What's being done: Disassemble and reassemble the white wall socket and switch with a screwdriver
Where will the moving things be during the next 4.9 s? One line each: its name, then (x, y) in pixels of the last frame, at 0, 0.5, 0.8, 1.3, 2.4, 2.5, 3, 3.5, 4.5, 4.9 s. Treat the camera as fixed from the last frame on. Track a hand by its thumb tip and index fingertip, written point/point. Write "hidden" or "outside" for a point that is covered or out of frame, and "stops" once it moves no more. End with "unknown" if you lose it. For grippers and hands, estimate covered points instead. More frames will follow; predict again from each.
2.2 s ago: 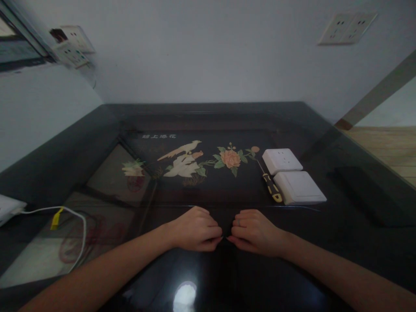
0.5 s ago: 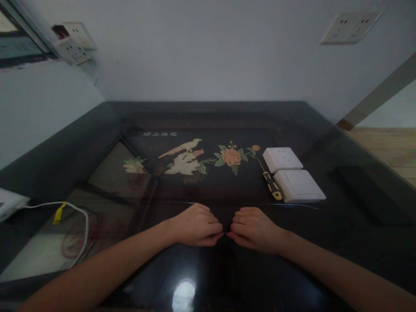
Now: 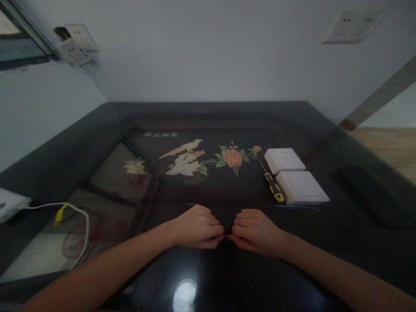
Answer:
yellow and black screwdriver: (270, 181) (270, 181) (270, 181) (270, 181) (270, 181) (270, 181) (265, 182) (226, 189) (201, 192) (200, 193)
white five-hole wall socket: (285, 159) (285, 159) (285, 159) (285, 159) (285, 159) (285, 159) (273, 163) (239, 169) stops
white wall switch body: (302, 187) (302, 187) (302, 187) (302, 187) (302, 187) (302, 187) (291, 190) (255, 200) (238, 209) (231, 216)
white square switch frame: (303, 185) (303, 185) (303, 185) (303, 185) (303, 185) (303, 185) (292, 188) (256, 198) (238, 207) (231, 215)
left hand: (222, 235)/(212, 237) (222, 235)/(212, 237) (222, 234)/(213, 238) (222, 235)/(212, 237) (222, 233)/(212, 237) (222, 232)/(212, 237) (224, 229)/(215, 235) (221, 210)/(229, 191) (206, 210)/(215, 205) (202, 220)/(214, 207)
right hand: (227, 235)/(238, 239) (227, 235)/(237, 239) (227, 235)/(238, 239) (227, 235)/(237, 239) (313, 162)/(313, 152) (308, 164)/(304, 155) (286, 174)/(279, 165) (251, 183)/(243, 173) (244, 233)/(240, 194) (239, 242)/(233, 201)

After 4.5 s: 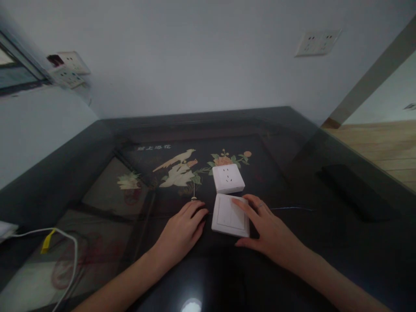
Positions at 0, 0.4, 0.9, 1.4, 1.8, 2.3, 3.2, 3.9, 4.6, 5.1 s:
yellow and black screwdriver: (194, 203) (192, 203) (192, 203) (194, 207) (191, 209) (194, 200) (285, 205) (251, 159) (246, 163) (200, 169)
white wall switch body: (231, 216) (224, 223) (219, 230) (218, 230) (218, 230) (217, 226) (219, 227) (222, 215) (223, 217) (225, 221)
white square switch frame: (231, 214) (224, 222) (227, 222) (225, 222) (226, 222) (223, 219) (225, 220) (231, 212) (232, 215) (235, 219)
left hand: (200, 220)/(209, 214) (197, 231)/(208, 217) (205, 245)/(208, 212) (196, 227)/(203, 203) (192, 230)/(196, 221) (194, 227)/(201, 218) (240, 258)/(203, 201) (237, 249)/(217, 190) (233, 245)/(218, 192) (232, 242)/(221, 197)
right hand: (240, 240)/(232, 201) (235, 250)/(226, 209) (222, 239)/(221, 218) (230, 251)/(224, 219) (229, 247)/(225, 219) (241, 229)/(229, 211) (282, 205)/(294, 185) (285, 106)/(261, 155) (282, 110)/(256, 166) (185, 147)/(209, 182)

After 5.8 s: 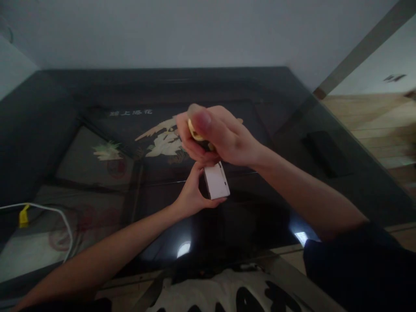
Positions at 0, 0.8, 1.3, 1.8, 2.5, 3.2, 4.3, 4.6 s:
yellow and black screwdriver: (202, 140) (214, 147) (196, 155) (201, 137) (229, 145) (215, 126) (268, 138) (261, 141)
left hand: (224, 200)/(212, 166) (227, 198)/(214, 166) (226, 197)/(210, 161) (228, 201)/(212, 162) (227, 202)/(215, 164) (227, 203)/(217, 164) (232, 215)/(220, 162) (231, 205)/(222, 164)
right hand: (171, 114)/(205, 150) (200, 131)/(210, 157) (172, 170)/(195, 166) (176, 139)/(196, 143) (222, 130)/(221, 143) (194, 104)/(208, 129) (291, 93)/(288, 143) (274, 105)/(278, 147)

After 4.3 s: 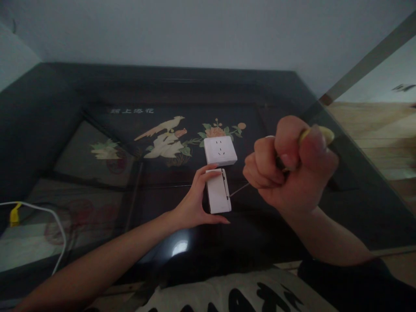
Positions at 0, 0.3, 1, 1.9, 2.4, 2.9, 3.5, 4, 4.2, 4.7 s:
yellow and black screwdriver: (276, 165) (268, 168) (241, 172) (239, 184) (242, 185) (186, 181) (302, 168) (263, 182) (251, 178) (262, 170)
white wall switch body: (218, 192) (219, 192) (219, 198) (217, 191) (219, 191) (218, 200) (208, 192) (202, 198) (204, 199) (211, 201)
white square switch frame: (228, 189) (228, 190) (229, 202) (228, 189) (229, 189) (254, 176) stops
white switch rocker cover: hidden hidden hidden hidden hidden hidden (216, 184) (206, 191) (209, 192) (217, 198)
white switch rocker cover: hidden hidden hidden hidden hidden hidden (211, 187) (195, 198) (198, 200) (204, 199)
left hand: (230, 228)/(221, 172) (229, 218)/(222, 175) (227, 215)/(219, 176) (229, 214)/(221, 176) (228, 214)/(221, 175) (227, 211)/(220, 183) (215, 204)/(208, 166) (197, 211)/(194, 182) (199, 213)/(198, 184) (204, 226)/(203, 184)
right hand: (308, 122)/(298, 170) (287, 134)/(286, 174) (199, 181)/(238, 190) (242, 159)/(225, 179) (231, 192)/(234, 177) (169, 198)/(172, 188) (320, 148)/(309, 154) (277, 165)/(268, 170) (265, 161)/(258, 165) (278, 156)/(275, 161)

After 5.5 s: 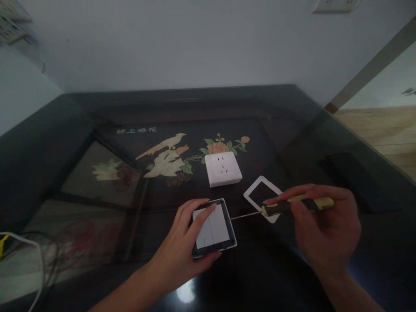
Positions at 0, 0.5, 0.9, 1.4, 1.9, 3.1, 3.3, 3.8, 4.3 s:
yellow and black screwdriver: (280, 209) (272, 210) (261, 210) (256, 210) (257, 208) (255, 216) (256, 220) (251, 235) (262, 235)
white wall switch body: (214, 228) (210, 226) (210, 225) (211, 224) (209, 222) (208, 219) (208, 222) (211, 236) (205, 234)
white switch rocker cover: (219, 224) (215, 222) (215, 222) (215, 221) (213, 220) (212, 219) (211, 221) (222, 205) (244, 217)
white switch rocker cover: (205, 230) (201, 227) (202, 228) (202, 227) (200, 225) (199, 223) (199, 225) (200, 236) (197, 233)
left hand: (210, 245)/(216, 206) (207, 244)/(213, 201) (212, 241)/(213, 202) (211, 235)/(212, 203) (212, 237)/(212, 202) (213, 236)/(212, 206) (212, 236)/(213, 206) (213, 247)/(218, 218) (208, 214)/(216, 209)
right hand: (291, 201)/(310, 198) (275, 214)/(282, 204) (267, 216)/(257, 208) (257, 211)/(249, 208) (260, 208)/(251, 204) (255, 219)/(251, 212) (259, 224)/(252, 215) (253, 236)/(246, 232) (266, 237)/(257, 231)

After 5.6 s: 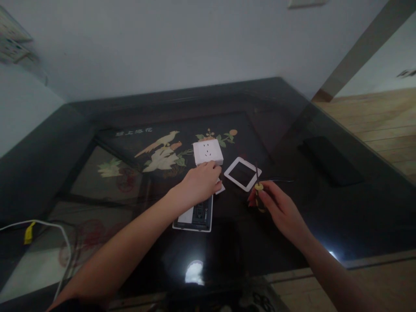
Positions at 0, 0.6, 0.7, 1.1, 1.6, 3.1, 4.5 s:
yellow and black screwdriver: (259, 190) (259, 189) (258, 189) (240, 188) (236, 200) (234, 190) hidden
white wall switch body: (194, 214) (194, 214) (194, 214) (193, 211) (199, 214) (199, 213) (204, 221)
white switch rocker cover: (220, 187) (218, 184) (218, 180) (214, 178) stops
white switch rocker cover: (187, 216) (187, 216) (187, 216) (186, 209) (190, 212) (183, 206) (198, 178)
left hand: (218, 180)/(218, 176) (217, 184)/(220, 177) (216, 181)/(218, 175) (195, 201)/(198, 181) (192, 234)/(194, 192) (192, 221)/(189, 190) (190, 198)/(200, 195)
right hand: (257, 190)/(252, 194) (258, 190)/(252, 191) (257, 191)/(251, 189) (249, 198)/(243, 180) (244, 189)/(245, 189) (240, 176)/(242, 182) unknown

